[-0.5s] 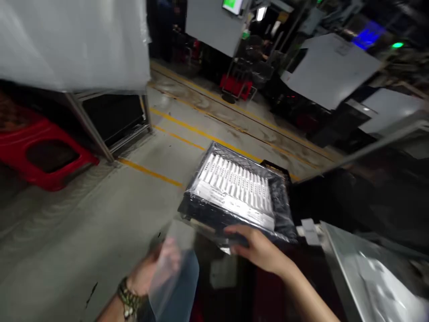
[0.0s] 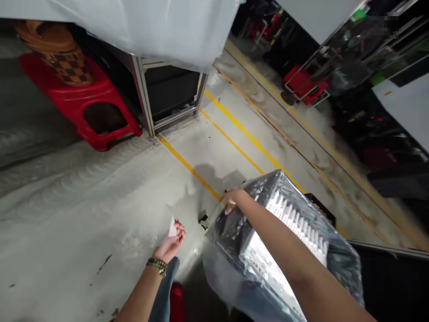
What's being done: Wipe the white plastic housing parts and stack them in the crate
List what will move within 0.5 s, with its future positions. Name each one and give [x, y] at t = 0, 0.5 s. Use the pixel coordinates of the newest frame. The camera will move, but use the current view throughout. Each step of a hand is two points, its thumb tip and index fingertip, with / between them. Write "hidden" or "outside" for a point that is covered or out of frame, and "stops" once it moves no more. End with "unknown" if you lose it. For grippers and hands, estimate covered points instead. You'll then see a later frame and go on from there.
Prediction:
clear plastic liner bag: [278, 246] [270, 219]
right hand: [214, 192]/[220, 189] [252, 208]/[259, 211]

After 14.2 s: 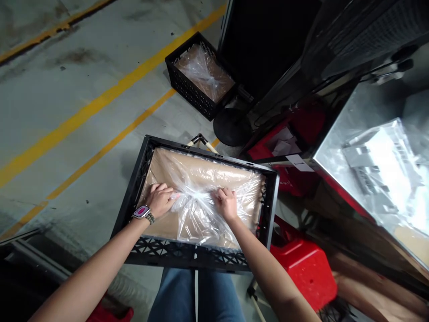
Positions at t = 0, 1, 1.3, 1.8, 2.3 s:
left hand: [177, 194]/[172, 201] [203, 201]/[209, 200] [203, 196]/[202, 197] [200, 194]/[203, 199] [199, 189]/[197, 188]
right hand: [214, 193]/[215, 198] [203, 183]/[211, 187] [211, 197]/[214, 203] [206, 188]/[201, 187] [205, 190]/[200, 189]

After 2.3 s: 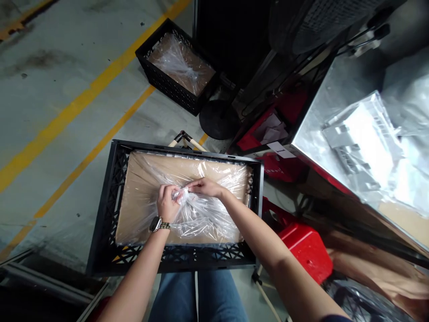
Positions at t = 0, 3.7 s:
black plastic crate: [180, 207] [213, 195]
clear plastic liner bag: [186, 199] [203, 199]
brown cardboard sheet: [182, 198] [207, 197]
left hand: [182, 191]/[179, 190] [249, 246]/[241, 247]
right hand: [188, 191]/[183, 190] [235, 217]/[234, 218]

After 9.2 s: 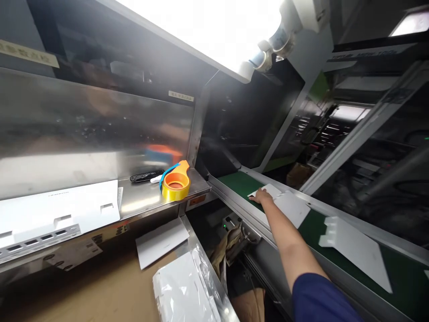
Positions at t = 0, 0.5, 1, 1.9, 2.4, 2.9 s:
white plastic housing: [267, 192] [285, 185] outside [87, 204] stops
white plastic housing: [294, 207] [294, 207] [294, 207] [294, 207] [292, 200] outside
right hand: [252, 191]/[256, 188] [291, 178]/[295, 177] unknown

